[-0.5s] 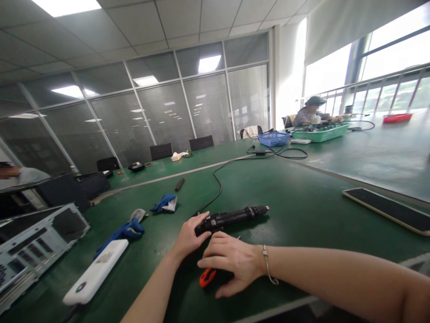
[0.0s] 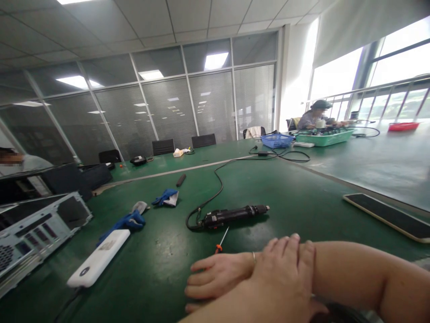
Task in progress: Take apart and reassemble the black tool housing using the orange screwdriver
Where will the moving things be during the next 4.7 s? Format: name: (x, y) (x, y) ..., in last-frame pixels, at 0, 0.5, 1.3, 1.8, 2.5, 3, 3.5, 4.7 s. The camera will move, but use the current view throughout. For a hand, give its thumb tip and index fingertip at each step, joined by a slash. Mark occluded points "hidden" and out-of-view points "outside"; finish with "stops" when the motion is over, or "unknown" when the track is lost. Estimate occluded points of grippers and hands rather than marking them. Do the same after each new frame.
orange-handled screwdriver: (219, 249) (219, 249) (219, 249) (219, 249) (219, 249) (219, 249) (228, 259) (224, 264)
black corded electric driver: (233, 215) (233, 215) (233, 215) (233, 215) (226, 220) (258, 195) (314, 184) (311, 184)
black housing cover: (228, 214) (228, 214) (228, 214) (228, 214) (226, 216) (254, 192) (310, 181) (305, 181)
right hand: (200, 278)/(193, 274) (198, 300)/(195, 295) (203, 223)/(196, 219) unknown

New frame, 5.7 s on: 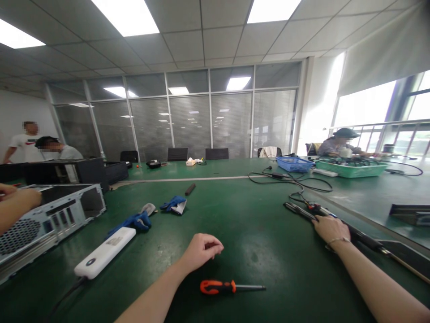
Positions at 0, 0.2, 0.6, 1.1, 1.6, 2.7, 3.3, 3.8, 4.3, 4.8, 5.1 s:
black corded electric driver: (349, 231) (349, 231) (349, 231) (349, 231) (349, 231) (296, 217) (235, 232) (237, 236) stops
black housing cover: (304, 213) (297, 212) (243, 224) (232, 253) (234, 257) (235, 259) (234, 259) (234, 259) (232, 234) stops
left hand: (224, 248)/(225, 253) (222, 242)/(223, 247) (215, 236)/(216, 228) (217, 265)/(216, 237) (217, 271)/(219, 252) (217, 274)/(218, 255) (216, 276)/(219, 253) (217, 275)/(218, 253) (213, 247)/(214, 228) (206, 231)/(210, 221) (206, 234)/(210, 225)
right hand: (314, 220)/(314, 220) (307, 221)/(305, 217) (255, 229)/(250, 222) (244, 257)/(235, 248) (271, 218)/(269, 210) (297, 218)/(306, 204) (248, 240)/(244, 207) (249, 244)/(242, 212) (248, 242)/(241, 222) (246, 236)/(241, 225) (244, 241)/(239, 229)

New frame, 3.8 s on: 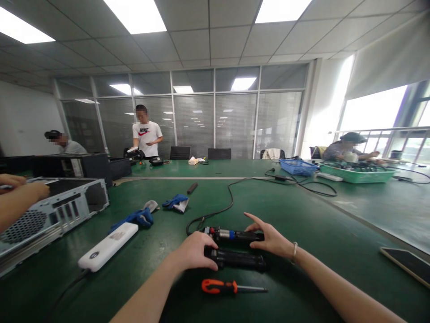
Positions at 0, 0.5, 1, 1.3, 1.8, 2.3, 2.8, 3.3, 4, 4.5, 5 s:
black housing cover: (235, 259) (233, 234) (232, 229) (232, 232) (231, 232) (231, 232) (231, 232) (230, 233) (232, 234) stops
left hand: (219, 273)/(220, 252) (215, 246)/(217, 227) (209, 229)/(212, 220) (209, 233)/(213, 224) (208, 232)/(213, 223) (206, 230)/(212, 222) (207, 231)/(214, 224) (208, 236)/(213, 223) (214, 246)/(217, 227) (214, 251)/(217, 230) (216, 245)/(218, 232)
right hand: (252, 245)/(245, 212) (251, 243)/(244, 222) (248, 236)/(244, 226) (247, 241)/(241, 229) (247, 241)/(242, 229) (246, 241)/(240, 228) (248, 241)/(241, 229) (248, 242)/(242, 231) (252, 242)/(245, 231) (254, 246)/(247, 233) (251, 246)/(247, 234)

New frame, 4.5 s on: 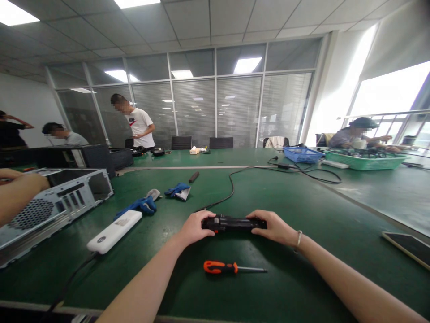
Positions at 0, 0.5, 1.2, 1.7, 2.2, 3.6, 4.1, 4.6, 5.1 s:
orange-handled screwdriver: (229, 268) (229, 268) (229, 268) (246, 197) (233, 213) (232, 217) stops
left hand: (214, 236)/(217, 217) (217, 230)/(218, 218) (222, 235)/(224, 220) stops
right hand: (253, 231)/(247, 219) (251, 231)/(247, 220) (237, 259)/(231, 239) (240, 207)/(252, 184) (232, 221)/(232, 203) (232, 224)/(230, 205) (233, 225)/(230, 208) stops

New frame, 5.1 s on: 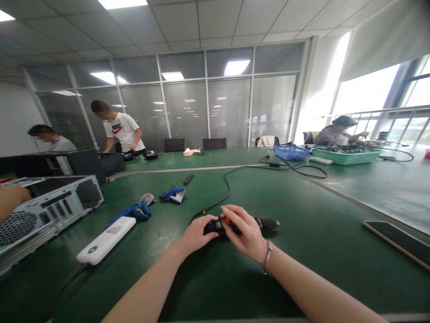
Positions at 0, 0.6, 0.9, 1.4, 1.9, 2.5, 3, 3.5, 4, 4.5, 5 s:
orange-handled screwdriver: (227, 220) (228, 218) (228, 220) (227, 221) (228, 220) (227, 216) (227, 216) (235, 208) (236, 201) (230, 202) (221, 198)
right hand: (228, 226)/(223, 210) (229, 224)/(223, 207) (227, 225)/(223, 208) (226, 225)/(223, 208) (227, 224)/(222, 208) (228, 223)/(224, 207) (228, 222)/(223, 204) (235, 215)/(237, 199) (235, 208)/(237, 189) (230, 207)/(229, 188) (223, 202)/(218, 184)

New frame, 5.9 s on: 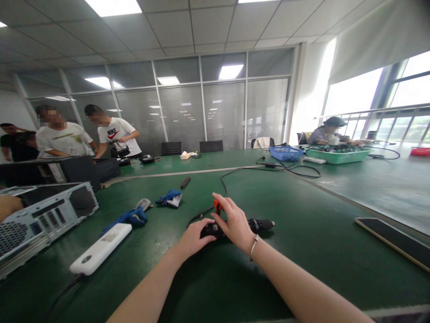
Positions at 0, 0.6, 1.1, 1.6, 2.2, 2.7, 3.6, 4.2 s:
orange-handled screwdriver: (218, 207) (219, 206) (216, 208) (216, 209) (217, 207) (218, 206) (210, 216) (209, 218)
right hand: (217, 213)/(213, 194) (219, 211)/(213, 194) (217, 214)/(213, 195) (216, 215)/(212, 197) (219, 214)/(214, 197) (219, 213)/(217, 193) (212, 223)/(208, 207) (211, 226)/(205, 208)

